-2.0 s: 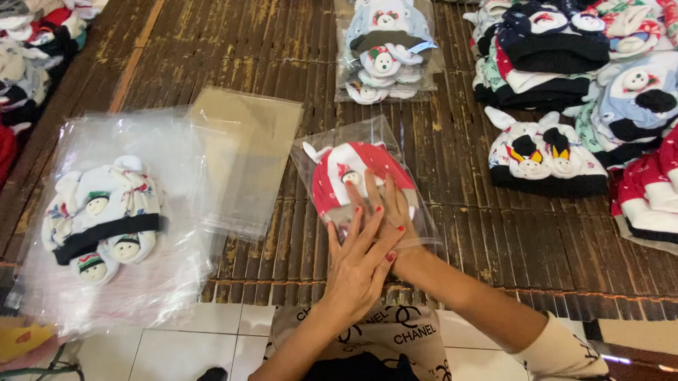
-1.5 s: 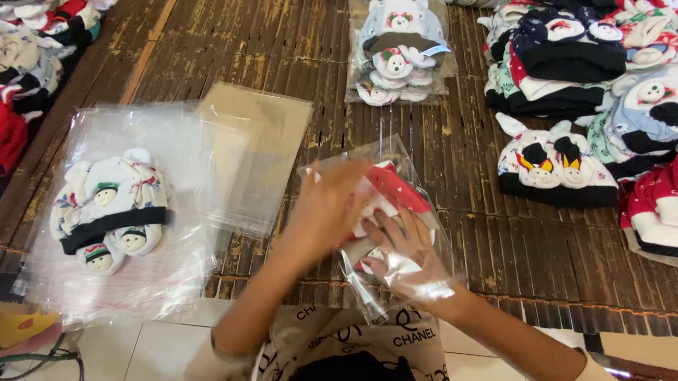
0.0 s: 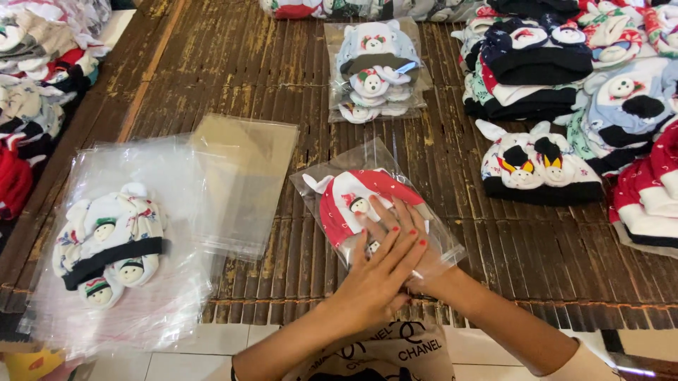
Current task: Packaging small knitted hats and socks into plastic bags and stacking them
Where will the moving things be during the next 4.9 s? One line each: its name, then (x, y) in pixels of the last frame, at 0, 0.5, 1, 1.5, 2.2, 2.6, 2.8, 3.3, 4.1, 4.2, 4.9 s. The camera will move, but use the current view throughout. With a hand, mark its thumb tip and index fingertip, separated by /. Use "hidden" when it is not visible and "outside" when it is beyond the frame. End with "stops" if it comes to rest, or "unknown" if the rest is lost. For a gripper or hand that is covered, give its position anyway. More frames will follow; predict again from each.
red and white hat set in clear bag: (367, 212) (367, 210) (366, 211) (363, 212) (365, 210) (360, 216) (361, 214) (351, 221) (345, 200) (345, 204) (374, 102)
left hand: (401, 300)/(425, 247) (400, 272)/(417, 246) (414, 273)/(427, 251) (408, 269)/(421, 250) (398, 284)/(411, 264) (320, 281)/(330, 274) (331, 267)/(338, 265) (317, 277)/(317, 276) (294, 253)/(302, 254) (306, 259)/(301, 250) (341, 136)/(323, 112)
right hand: (365, 262)/(355, 221) (361, 227)/(364, 200) (362, 197)/(375, 170) (358, 215)/(363, 178) (357, 256)/(352, 217) (488, 264)/(473, 269) (435, 206)/(435, 212) (420, 236)/(424, 243) (414, 236)/(409, 230) (416, 219)/(412, 225) (437, 127)/(434, 110)

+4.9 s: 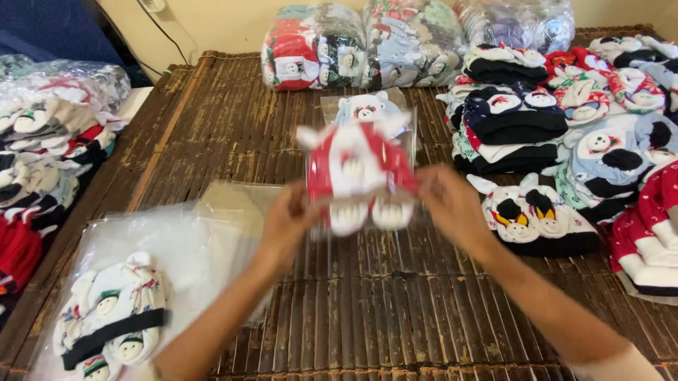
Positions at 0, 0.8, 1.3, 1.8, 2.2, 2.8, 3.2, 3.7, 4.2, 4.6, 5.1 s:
red and white hat set in clear bag: (360, 175) (363, 108) (360, 124) stops
white eared hat with black brim: (535, 220) (535, 220) (532, 231) (419, 247) (371, 282) (394, 281) (397, 279) (397, 279) (397, 279) (391, 273) (404, 266)
white bootie with rabbit face: (514, 222) (514, 222) (514, 222) (417, 271) (353, 303) (368, 300) (370, 289) (369, 279) (458, 269) (441, 282) (383, 297)
white bootie with rabbit face: (547, 217) (547, 217) (541, 222) (454, 257) (381, 286) (404, 283) (416, 257) (470, 268) stops
left hand: (331, 207)/(315, 184) (331, 132)/(331, 123) (353, 186)/(344, 172) (355, 268)/(366, 268) (341, 282)/(341, 271) (362, 286)/(330, 240) (375, 326)/(369, 291) (378, 282)/(382, 269) (378, 324)/(379, 294) (367, 269)/(367, 274) (386, 274)/(380, 275)
right hand: (420, 193)/(415, 178) (403, 112)/(413, 97) (514, 265)/(504, 227) (431, 252)/(427, 232) (400, 257)/(399, 245) (429, 272)/(425, 254) (433, 265)/(429, 254) (463, 305)/(459, 268) (455, 264)/(452, 258) (464, 278)/(455, 268) (386, 302)/(379, 289)

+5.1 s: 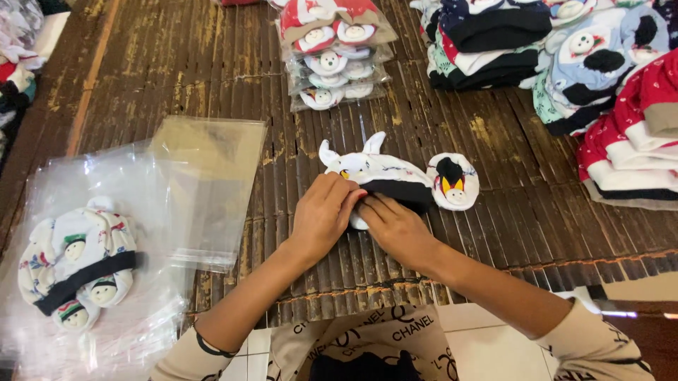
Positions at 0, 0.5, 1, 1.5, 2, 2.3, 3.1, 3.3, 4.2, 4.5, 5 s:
white eared hat with black brim: (379, 180) (373, 180) (366, 185) (370, 185) (382, 183) (370, 184) (387, 187) (378, 189) (372, 185) (370, 183) (366, 181)
white bootie with rabbit face: (362, 217) (358, 223) (362, 227) (365, 221) (361, 233) stops
white bootie with rabbit face: (453, 181) (453, 181) (453, 181) (453, 181) (453, 181) (453, 181) (485, 177) (448, 196) (393, 218) (395, 217) (399, 214)
left hand: (363, 191)/(356, 192) (339, 215)/(343, 207) (343, 224)/(351, 210) (354, 217)/(364, 211) (338, 199)/(326, 171) (329, 197)/(330, 180) (384, 198)/(381, 196) (382, 193)/(381, 189) (372, 214)/(387, 196) (381, 206)/(386, 205) (374, 199)/(389, 194)
right hand: (365, 220)/(358, 208) (371, 236)/(367, 222) (380, 182)/(378, 178) (375, 151)/(372, 145) (425, 200)/(413, 188) (428, 202)/(411, 188) (512, 171)/(506, 168) (464, 205)/(461, 187) (419, 230)/(408, 219) (414, 213)/(410, 210) (422, 206)/(413, 202)

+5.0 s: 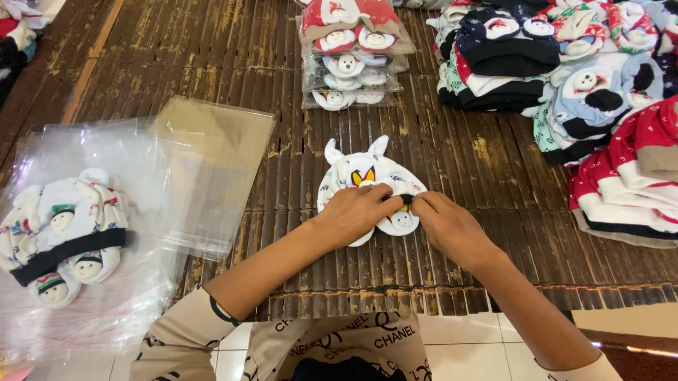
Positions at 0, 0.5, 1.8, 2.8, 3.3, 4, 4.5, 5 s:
white bootie with rabbit face: (360, 237) (360, 237) (350, 227) (354, 226) stops
white bootie with rabbit face: (399, 220) (398, 223) (386, 228) (386, 228) (389, 222) hidden hidden (403, 224)
clear plastic bag: hidden hidden hidden hidden (203, 177) (200, 154) (277, 132) (289, 125)
left hand: (377, 202)/(392, 200) (375, 214)/(388, 200) (329, 214)/(338, 210) (328, 215)/(334, 196) (273, 207)/(291, 191) (214, 158)/(210, 160) (308, 206)/(302, 193) (305, 176)/(305, 168)
right hand: (422, 215)/(414, 211) (421, 216)/(409, 200) (366, 223)/(363, 212) (379, 202)/(375, 196) (407, 218)/(398, 202) (340, 215)/(327, 203) (323, 180)/(324, 189) (410, 191)/(426, 195)

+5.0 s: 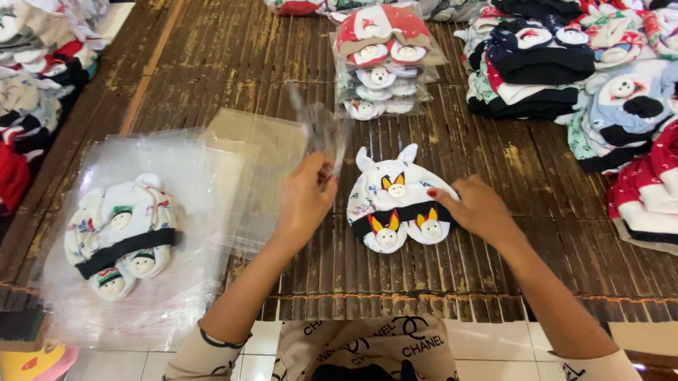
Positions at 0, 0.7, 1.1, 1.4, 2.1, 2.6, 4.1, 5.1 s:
white eared hat with black brim: (400, 194) (423, 193) (412, 200) (413, 197) (486, 184) (397, 227) (384, 215) (404, 219)
white bootie with rabbit face: (385, 234) (421, 240) (392, 235) hidden hidden hidden hidden hidden
white bootie with rabbit face: (428, 226) (457, 217) (419, 242) hidden hidden hidden hidden hidden
clear plastic bag: (321, 132) (345, 174) (354, 181) (363, 177) (322, 171) (320, 181) (328, 170) (373, 184)
left hand: (334, 179)/(335, 172) (404, 214)/(409, 196) (409, 206)/(410, 191) (390, 190)/(396, 181) (359, 192)/(363, 193) (357, 192)/(356, 193) (367, 194)/(380, 165) (429, 248)/(439, 191)
right hand: (435, 194)/(450, 198) (447, 195)/(454, 175) (403, 260)/(420, 204) (417, 239)/(416, 202) (501, 237)/(508, 192) (423, 252)/(402, 230) (409, 239)/(391, 213) (437, 259)/(428, 226)

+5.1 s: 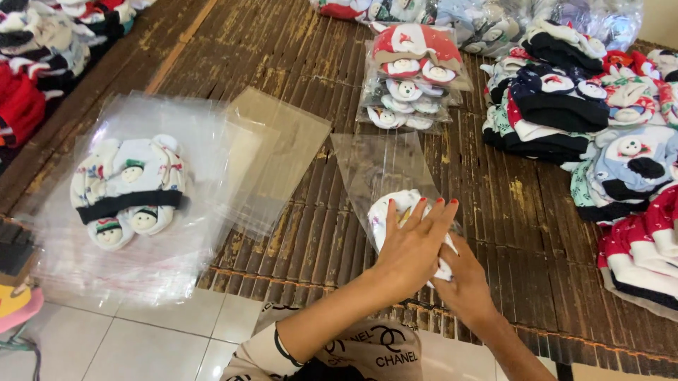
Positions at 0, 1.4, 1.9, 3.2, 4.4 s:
white eared hat with black brim: (408, 228) (434, 211) (439, 209) (450, 209) (434, 217)
left hand: (430, 257)/(451, 204) (434, 239)/(434, 209) (434, 244)/(432, 209) (447, 254)/(447, 217) (471, 295)/(463, 224)
right hand: (432, 273)/(430, 239) (436, 273)/(429, 240) (430, 252)/(425, 223) (418, 222)/(425, 195) (430, 296)/(442, 245)

